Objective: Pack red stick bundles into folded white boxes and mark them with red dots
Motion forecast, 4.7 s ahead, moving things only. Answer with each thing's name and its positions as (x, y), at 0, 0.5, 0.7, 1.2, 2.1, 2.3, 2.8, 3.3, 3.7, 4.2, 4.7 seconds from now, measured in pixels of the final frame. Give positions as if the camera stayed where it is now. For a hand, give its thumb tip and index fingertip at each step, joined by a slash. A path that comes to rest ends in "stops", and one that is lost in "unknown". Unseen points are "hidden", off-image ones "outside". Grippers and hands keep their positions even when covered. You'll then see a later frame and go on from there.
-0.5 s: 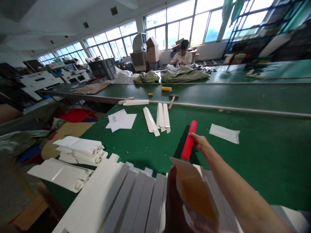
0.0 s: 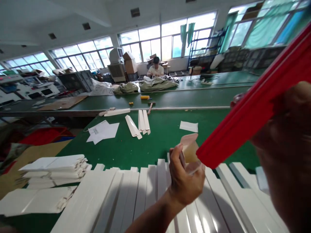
white folding box: (190, 155) (206, 167) (202, 162) (207, 169) (212, 170) (211, 172) (209, 167) (205, 175) (207, 177) (207, 177) (206, 175)
red stick bundle: (258, 104) hidden hidden (247, 121) (213, 163) (214, 163) hidden hidden hidden hidden hidden
left hand: (195, 165)/(179, 146) (216, 173)/(187, 150) (214, 172)/(186, 148) (217, 176)/(191, 149) (220, 183)/(206, 150) (207, 160)/(216, 160) (210, 162)/(210, 149) (206, 156)/(214, 145) (210, 162)/(219, 151) (212, 162)/(218, 150) (209, 160)/(218, 148)
right hand: (285, 86)/(267, 86) outside outside (241, 161)/(242, 137) (217, 148)/(209, 142) (218, 146)/(213, 141) (215, 144)/(214, 140) (206, 160)/(217, 142) (208, 158)/(218, 140) (210, 156)/(218, 137) (212, 151)/(216, 135)

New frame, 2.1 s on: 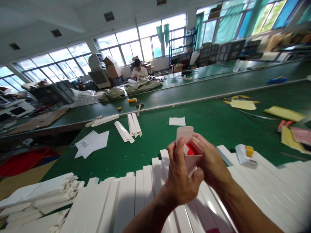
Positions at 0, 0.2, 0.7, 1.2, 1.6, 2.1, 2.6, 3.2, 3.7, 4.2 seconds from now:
white folding box: (190, 157) (188, 159) (186, 155) (184, 163) (185, 164) (185, 165) (185, 162) (187, 163) (198, 153) (201, 159)
left hand: (198, 167)/(183, 140) (183, 150)/(191, 147) (184, 151)/(185, 139) (182, 146)/(187, 135) (185, 150)/(192, 139) (187, 150)/(192, 138) (186, 148)/(192, 137) (187, 150)/(184, 125) (198, 155)/(190, 130) (199, 156)/(205, 137)
right hand: (191, 136)/(186, 133) (191, 135)/(189, 132) (190, 134)/(190, 130) (184, 150)/(191, 132) (184, 147)/(192, 129) (186, 145)/(192, 127) (188, 140)/(192, 125) (203, 138)/(201, 124) (205, 144)/(205, 133) (203, 152)/(205, 141)

